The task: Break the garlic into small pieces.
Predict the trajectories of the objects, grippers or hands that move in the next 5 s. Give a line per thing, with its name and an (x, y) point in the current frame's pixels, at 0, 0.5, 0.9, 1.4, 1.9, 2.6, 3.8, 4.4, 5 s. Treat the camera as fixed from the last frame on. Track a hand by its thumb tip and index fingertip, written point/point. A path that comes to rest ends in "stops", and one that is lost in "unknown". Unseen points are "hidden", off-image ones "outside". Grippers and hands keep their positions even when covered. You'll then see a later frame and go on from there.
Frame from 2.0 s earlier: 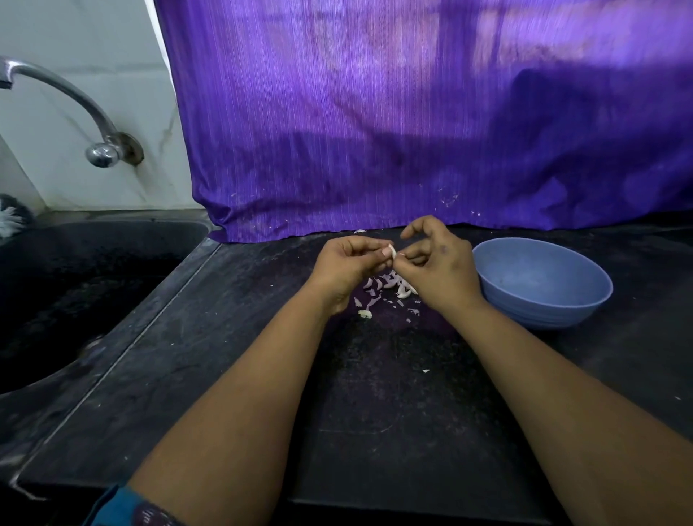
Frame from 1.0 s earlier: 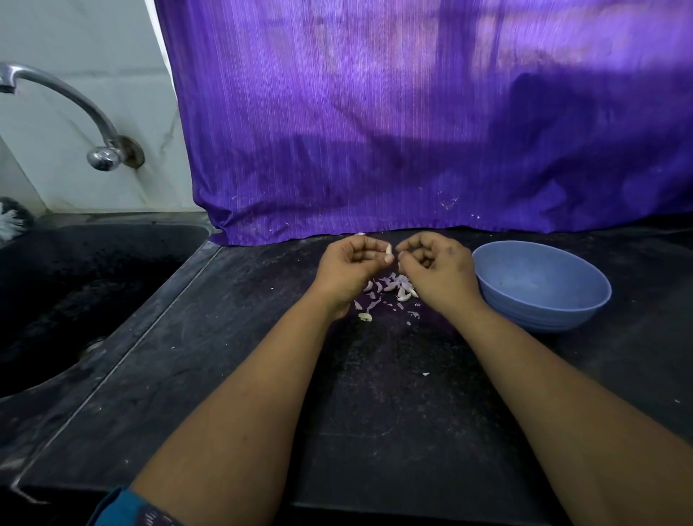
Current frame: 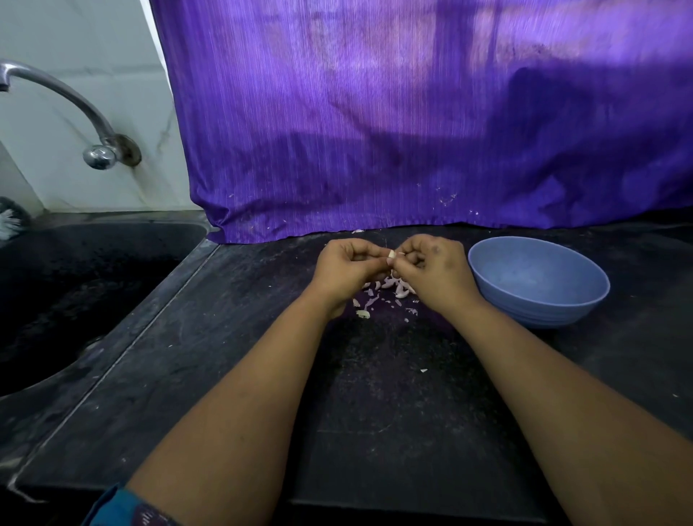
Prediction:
right hand: (392, 255)/(395, 258) (400, 246)/(396, 254) (394, 248)/(395, 254) (395, 256)/(393, 264) (395, 254)/(391, 262) (401, 255)/(401, 262) (391, 255)/(405, 236) (391, 260)/(409, 235) (388, 259)/(418, 234)

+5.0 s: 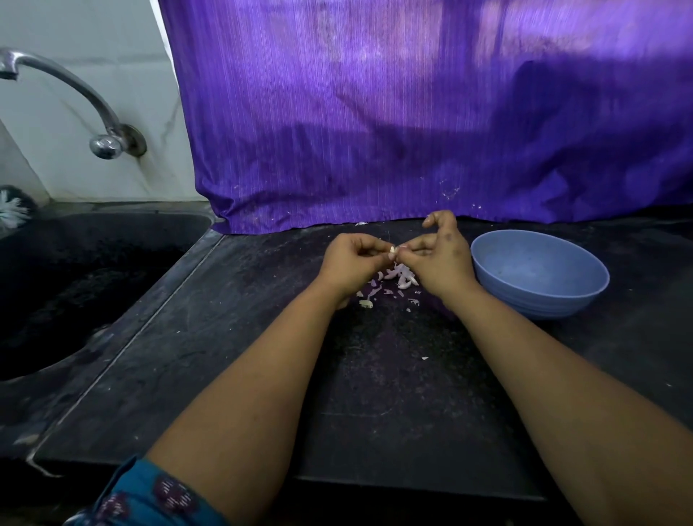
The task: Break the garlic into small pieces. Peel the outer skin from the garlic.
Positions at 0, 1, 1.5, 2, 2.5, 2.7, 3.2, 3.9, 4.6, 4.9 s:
left hand: (393, 258)/(393, 250) (388, 253)/(388, 247) (388, 250)/(392, 246) (388, 251)/(391, 248) (383, 250)/(385, 246) (384, 251)/(385, 246) (388, 255)/(390, 246) (378, 241)/(386, 248) (382, 247)/(386, 251) (396, 248)/(389, 266)
right hand: (391, 250)/(421, 226) (390, 248)/(397, 247) (393, 247)/(400, 249) (396, 252)/(400, 252) (397, 252)/(399, 254) (403, 256)/(405, 248) (400, 253)/(397, 238) (393, 258)/(394, 251) (395, 250)/(393, 243) (408, 243)/(411, 244)

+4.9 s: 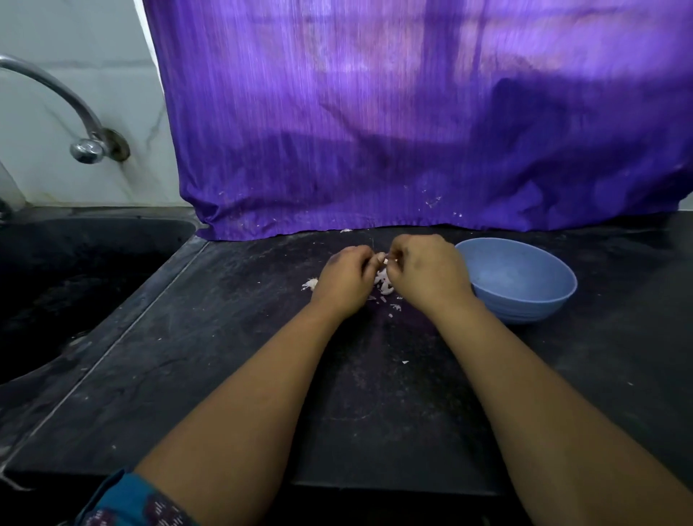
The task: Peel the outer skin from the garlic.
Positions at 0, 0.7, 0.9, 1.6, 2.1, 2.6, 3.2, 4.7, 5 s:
small garlic clove: (387, 260) hidden hidden hidden hidden hidden hidden (507, 289) (507, 289)
small garlic clove: hidden hidden hidden (384, 260) (373, 267) (380, 262) (380, 266) (387, 239) (391, 214)
left hand: (379, 255)/(372, 272) (381, 262)/(375, 267) (369, 251)/(364, 264) (379, 261)/(382, 260) (361, 249)/(357, 271) (372, 263)/(376, 262) (374, 263)/(374, 268) (385, 239)/(395, 233) (374, 213)/(377, 208)
right hand: (390, 251)/(392, 251) (437, 235)/(436, 231) (397, 285)/(382, 277) (386, 261)/(385, 257) (373, 275)/(383, 263) (386, 261)/(386, 253) (381, 263)/(385, 262) (397, 244)/(396, 240) (400, 216)/(404, 213)

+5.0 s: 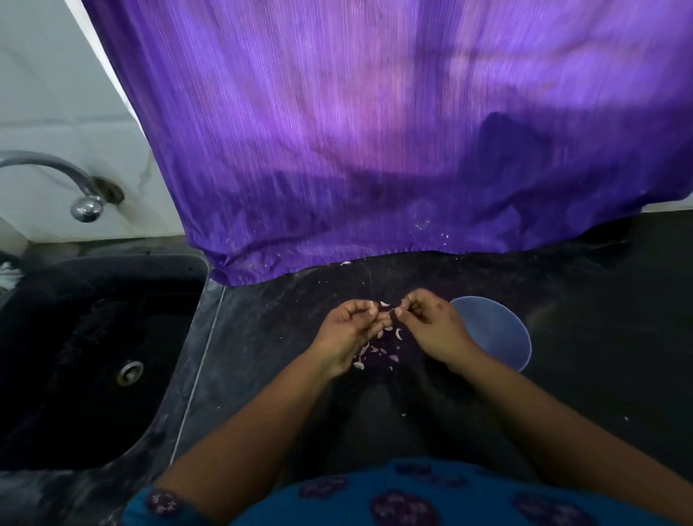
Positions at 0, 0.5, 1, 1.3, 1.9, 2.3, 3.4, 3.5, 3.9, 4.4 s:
small garlic clove: (390, 312) (373, 309) (380, 312) stops
right hand: (397, 312)/(401, 314) (387, 316)/(386, 307) (380, 311)/(384, 306) (381, 312)/(384, 309) (384, 312)/(386, 311) (386, 311)/(385, 311) (390, 322)/(391, 319) (388, 318)/(391, 314) (380, 317)/(394, 300) (377, 316)/(397, 297)

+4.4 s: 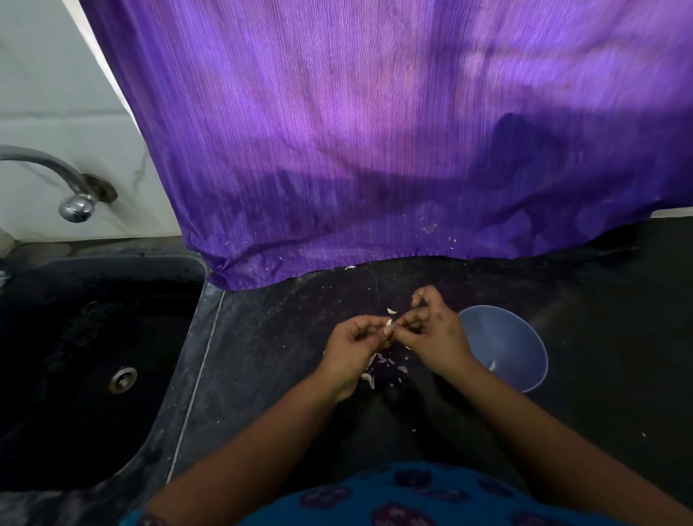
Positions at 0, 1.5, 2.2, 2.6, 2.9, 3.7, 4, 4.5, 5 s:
left hand: (389, 330)/(394, 324) (385, 330)/(380, 312) (385, 333)/(380, 312) (382, 334)/(381, 315) (380, 332)/(381, 316) (379, 327)/(382, 321) (377, 323)/(378, 311) (379, 329)/(381, 320) (377, 329)/(378, 319)
right hand: (389, 327)/(411, 308) (382, 331)/(389, 337) (391, 327)/(389, 334) (406, 314)/(399, 324) (399, 323)/(400, 331) (383, 325)/(384, 319) (381, 326)/(386, 322) (383, 334)/(384, 334) (384, 334)/(383, 330)

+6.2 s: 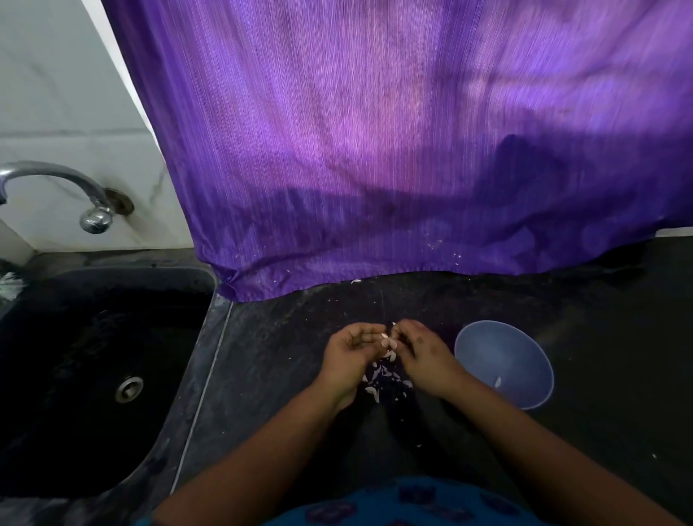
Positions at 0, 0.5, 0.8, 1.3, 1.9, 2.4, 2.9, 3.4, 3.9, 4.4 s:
left hand: (388, 345)/(385, 332) (382, 338)/(384, 332) (389, 340)/(388, 333) (392, 337)/(392, 329) (385, 334)/(388, 329) (393, 344)/(390, 340) (382, 337)/(385, 338) stops
right hand: (392, 343)/(392, 345) (390, 345)/(403, 323) (388, 342)/(403, 322) (393, 340)/(408, 321) (395, 341)/(402, 321) (391, 344)/(405, 322) (397, 334)/(395, 326) (391, 342)/(389, 337) (392, 345)/(391, 346) (388, 348)/(384, 347)

